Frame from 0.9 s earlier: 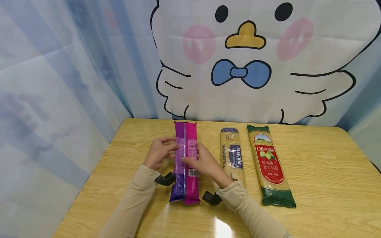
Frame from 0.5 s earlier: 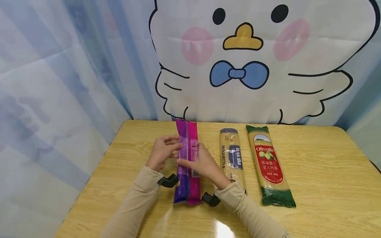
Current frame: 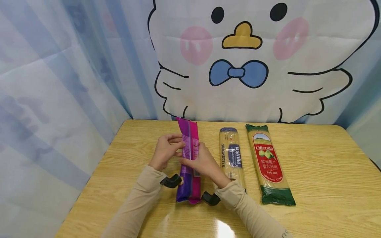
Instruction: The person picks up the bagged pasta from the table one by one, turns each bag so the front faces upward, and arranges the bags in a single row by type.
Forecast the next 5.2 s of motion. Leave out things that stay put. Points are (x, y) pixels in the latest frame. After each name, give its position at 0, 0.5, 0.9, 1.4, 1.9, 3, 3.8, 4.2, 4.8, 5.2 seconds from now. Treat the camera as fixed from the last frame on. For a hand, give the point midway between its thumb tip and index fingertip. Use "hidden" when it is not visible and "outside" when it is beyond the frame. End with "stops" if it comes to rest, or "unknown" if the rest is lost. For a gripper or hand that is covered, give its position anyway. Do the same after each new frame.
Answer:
purple and pink spaghetti bag: (189, 159) (190, 157) (190, 155) (190, 154) (191, 152) (192, 150) (194, 147) (195, 147) (192, 148) (192, 148)
right hand: (188, 151) (194, 148) (194, 145) (195, 146) (197, 141) (191, 147) (197, 141) (199, 140) (198, 142) (199, 145)

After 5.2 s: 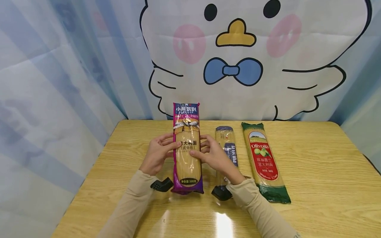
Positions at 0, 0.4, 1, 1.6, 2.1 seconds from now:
purple and pink spaghetti bag: (188, 148) (189, 152) (189, 156) (189, 159) (191, 161)
left hand: (180, 138) (182, 141) (182, 145) (183, 149) (184, 149)
right hand: (195, 144) (196, 147) (196, 151) (196, 155) (197, 155)

